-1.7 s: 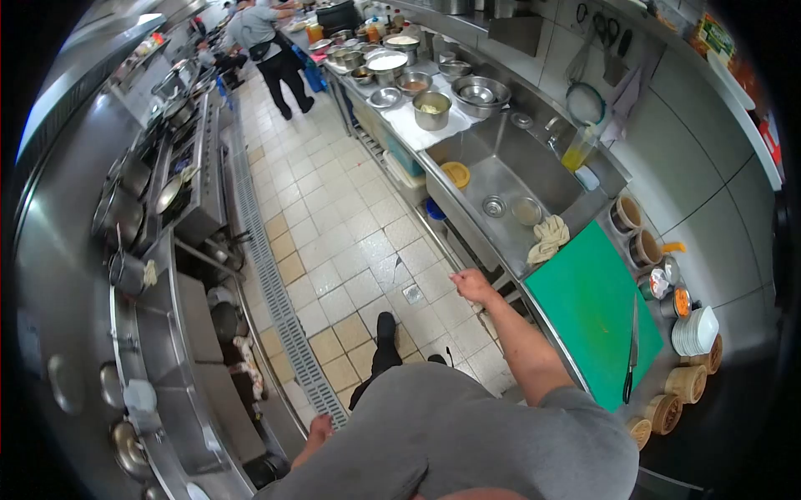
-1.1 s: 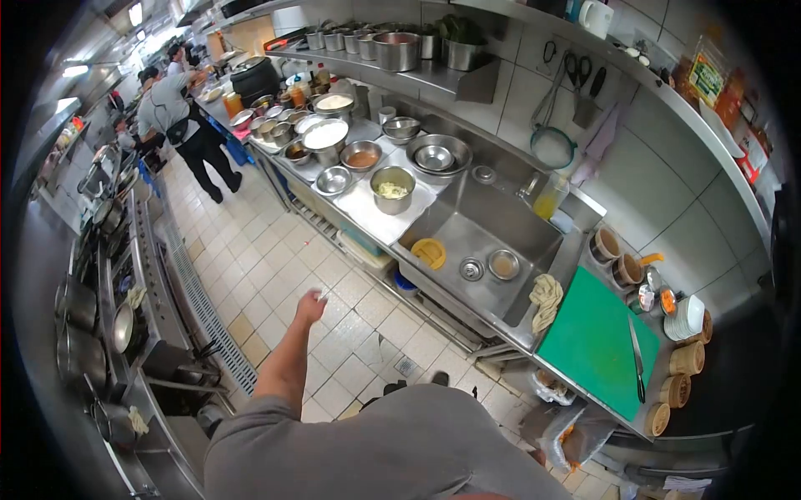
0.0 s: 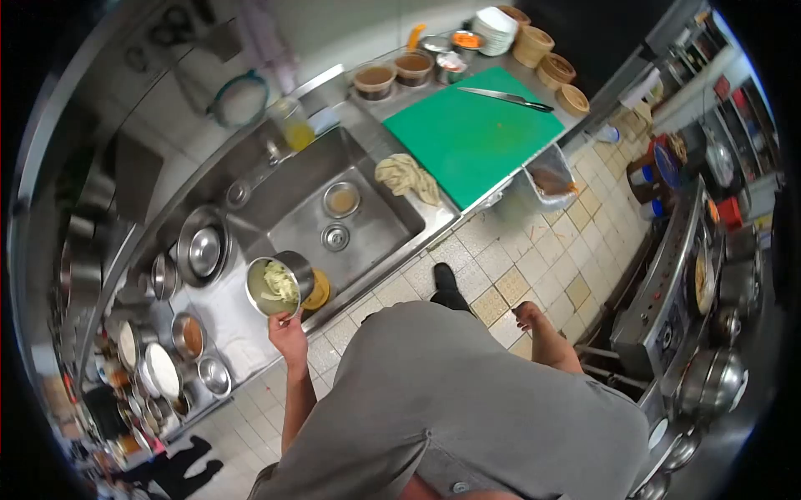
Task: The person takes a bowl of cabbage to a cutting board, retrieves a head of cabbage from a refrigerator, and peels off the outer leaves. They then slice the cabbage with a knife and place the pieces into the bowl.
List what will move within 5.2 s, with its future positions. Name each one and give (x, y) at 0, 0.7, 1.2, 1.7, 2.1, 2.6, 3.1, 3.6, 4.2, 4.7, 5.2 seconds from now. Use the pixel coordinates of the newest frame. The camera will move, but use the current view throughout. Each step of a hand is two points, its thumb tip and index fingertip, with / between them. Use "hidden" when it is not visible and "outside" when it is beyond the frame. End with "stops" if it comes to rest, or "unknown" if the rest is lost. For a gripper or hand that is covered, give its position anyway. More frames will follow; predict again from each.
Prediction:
steel bowl of chopped cabbage: (279, 284) (417, 163) (473, 114) (501, 70) stops
gray trash bin with plastic liner: (548, 181) (548, 181) (541, 184) (531, 179) stops
lower refrigerator door: hidden hidden hidden hidden (649, 91) (649, 91) (658, 76) (666, 79) (671, 86) (673, 92) (675, 93)
left hand: (298, 305)/(289, 307) (445, 182)/(436, 179) (489, 131)/(483, 129) (510, 81)/(499, 75) (584, 117)/(580, 97) (650, 134)/(651, 119) (674, 74)/(671, 67) (681, 90)/(678, 87) (633, 181)/(630, 186) (647, 152)/(639, 152) (651, 80)/(640, 77)
right hand: (511, 306)/(512, 310) (502, 123)/(503, 122) (582, 148)/(581, 146) (597, 306)/(597, 309) (595, 326)/(592, 329) (656, 214)/(654, 218) (649, 254)/(648, 258) (691, 142)/(689, 143) (686, 101)/(684, 99) stops

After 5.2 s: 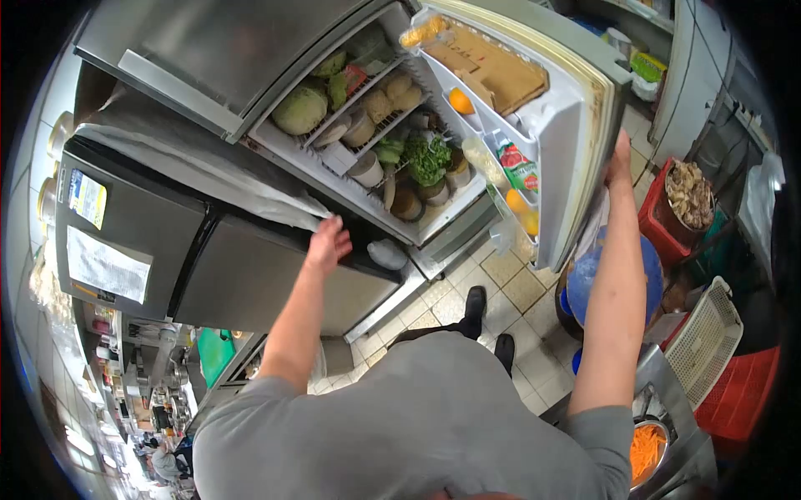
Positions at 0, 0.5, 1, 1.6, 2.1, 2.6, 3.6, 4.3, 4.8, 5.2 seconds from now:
lower refrigerator door: (532, 131) (568, 120) (585, 128) (583, 115) (544, 102) (445, 166) (424, 185) stops
cut head of cabbage: (338, 87) (340, 90) (347, 91) (331, 109) (289, 217) (244, 384) (215, 392) (201, 394) (199, 403) (202, 390)
loose green cabbage leaf: hidden hidden hidden hidden hidden hidden (187, 430) (184, 407) stops
left hand: (338, 216)/(335, 212) (313, 53)/(324, 54) (316, 61)/(320, 59) (320, 116)/(311, 117) (277, 256)/(263, 240) (243, 429)/(228, 415) (198, 414)/(198, 404) (181, 402)/(186, 388) (180, 410)/(184, 394) (182, 394)/(185, 388)
right hand: (600, 120)/(590, 120) (629, 132)/(622, 129) (631, 135)/(626, 132) (619, 126)/(613, 122) (593, 153)/(590, 136) (325, 373)/(317, 347) (205, 404)/(201, 395) (206, 383)/(207, 380) (213, 374)/(213, 370) (187, 399)/(181, 383)

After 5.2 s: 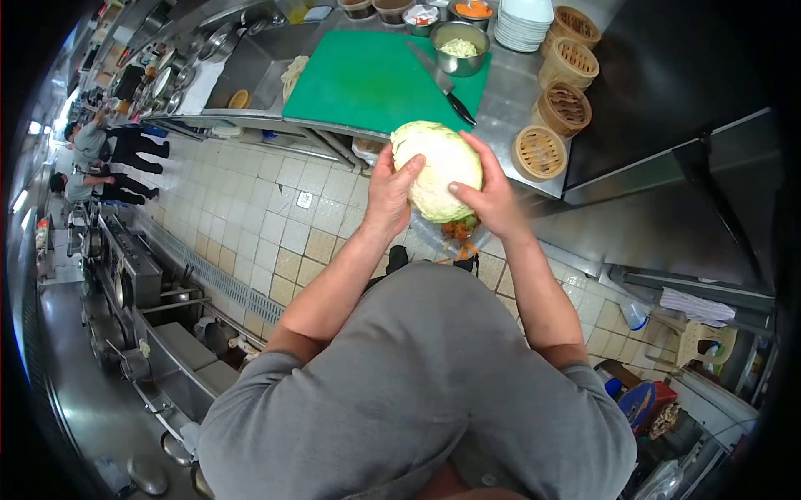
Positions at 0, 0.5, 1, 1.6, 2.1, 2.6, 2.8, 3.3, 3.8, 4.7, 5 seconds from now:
cut head of cabbage: (436, 170) (424, 167) (420, 165) (408, 153) (411, 155) (413, 161) (412, 167) (411, 167) (413, 171) (433, 186) (441, 190)
left hand: (417, 150)/(408, 130) (395, 143)/(427, 139) (388, 149)/(425, 143) (370, 144)/(406, 132) (366, 151)/(399, 136) (366, 148)/(408, 132) (366, 148)/(407, 130) (370, 146)/(411, 131) (371, 146)/(412, 132) (397, 151)/(412, 144) (424, 183)/(419, 140)
right hand: (444, 188)/(456, 133) (471, 193)/(477, 147) (444, 190)/(443, 148) (437, 186)/(450, 137) (453, 170)/(460, 141) (461, 172)/(459, 143) (462, 178)/(461, 154) (449, 194)/(454, 169) (446, 190)/(450, 161) (460, 169)/(464, 165) (465, 167)/(469, 165)

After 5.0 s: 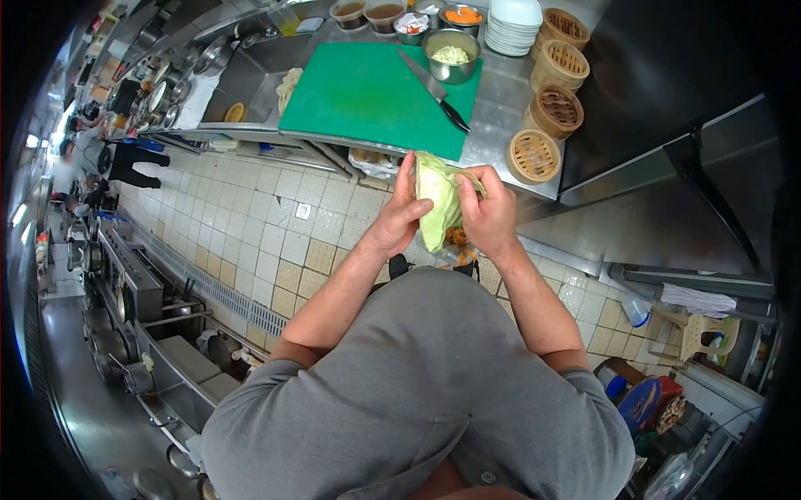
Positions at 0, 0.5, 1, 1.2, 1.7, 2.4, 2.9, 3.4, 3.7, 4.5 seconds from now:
cut head of cabbage: (437, 199) (414, 200) (382, 190) (404, 189) (408, 182) (417, 172) (416, 172) (419, 180) (419, 192) (422, 194)
pale torn cabbage leaf: (471, 180) (494, 160) (458, 206) hidden hidden hidden hidden hidden hidden hidden
left hand: (420, 192)/(414, 149) (382, 191)/(415, 163) (335, 179)/(399, 150) (373, 187)/(403, 155) (385, 185)/(408, 145) (392, 153)/(420, 140) (400, 163)/(406, 140) (404, 177)/(410, 144) (399, 193)/(412, 150) (406, 210)/(413, 140)
right hand: (460, 175)/(464, 173) (511, 158)/(507, 153) (478, 195)/(499, 171) (435, 223)/(441, 168) (436, 214)/(445, 176) (426, 209)/(438, 175) (445, 196)/(446, 182) (483, 173)/(482, 172) (498, 172)/(495, 168) (444, 206)/(460, 159)

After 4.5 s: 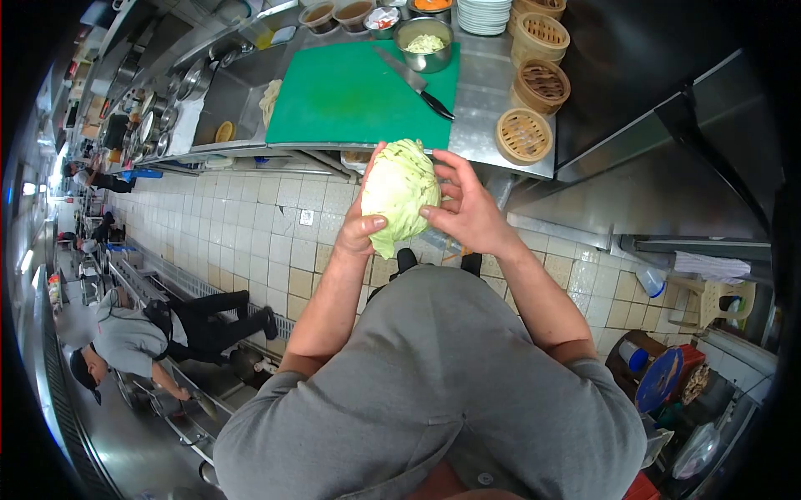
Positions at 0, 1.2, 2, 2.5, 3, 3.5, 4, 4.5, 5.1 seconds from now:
cut head of cabbage: (400, 194) (414, 205) (401, 198) (398, 192) (397, 192) (405, 193) (401, 198) (404, 213) (413, 212)
crumpled cabbage leaf: hidden hidden hidden (443, 200) (455, 195) (445, 181) (459, 172) (475, 183) (466, 207)
left hand: (381, 215)/(385, 139) (408, 226)/(398, 155) (376, 186)/(397, 160) (369, 178)/(392, 157) (363, 174)/(400, 160) (371, 178)/(408, 160) (361, 180)/(407, 160) (359, 199)/(420, 171) (395, 239)/(409, 160)
right hand: (425, 203)/(437, 152) (440, 205)/(430, 157) (426, 218)/(429, 179) (441, 201)/(451, 193) (466, 187)/(468, 174) (440, 187)/(443, 171) (466, 168)/(463, 164) (487, 174)/(490, 164) (443, 217)/(442, 156)

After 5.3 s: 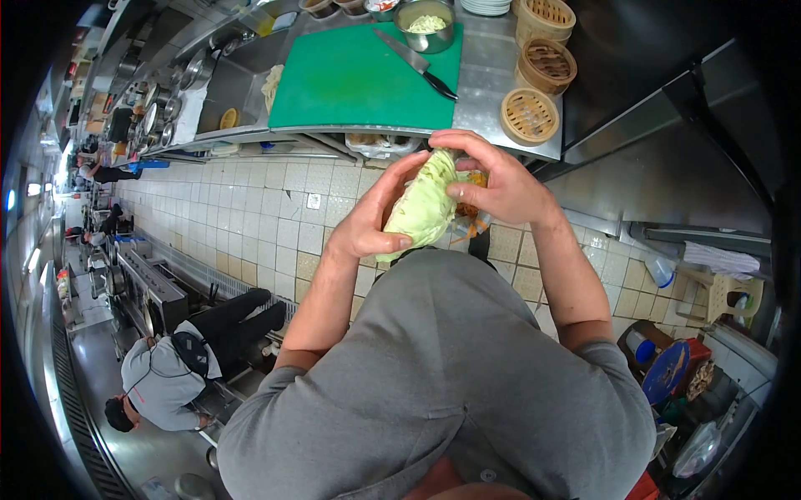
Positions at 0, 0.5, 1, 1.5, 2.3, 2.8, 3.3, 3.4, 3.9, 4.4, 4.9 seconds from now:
cut head of cabbage: (421, 204) (427, 190) (425, 190) (429, 192) (431, 194) (390, 184) (370, 183) (366, 185) (387, 187) (410, 195) (424, 203)
whitish cabbage leaf: hidden hidden hidden hidden (471, 169) (464, 165) (478, 155) (485, 154) hidden hidden hidden
left hand: (410, 240)/(424, 149) (428, 229)/(427, 149) (428, 230)/(425, 150) (430, 233)/(425, 149) (429, 238)/(425, 147) (366, 201)/(378, 128) (317, 187)/(379, 138) (312, 190)/(374, 139) (332, 187)/(385, 152) (380, 197)/(403, 161) (405, 205)/(418, 173)
right hand: (450, 189)/(436, 134) (455, 174)/(441, 150) (454, 175)/(444, 163) (460, 174)/(458, 165) (460, 162)/(454, 135) (476, 146)/(467, 138) (484, 148)/(478, 142) (489, 150)/(483, 142) (424, 188)/(429, 152) (439, 193)/(441, 154) (467, 195)/(458, 152)

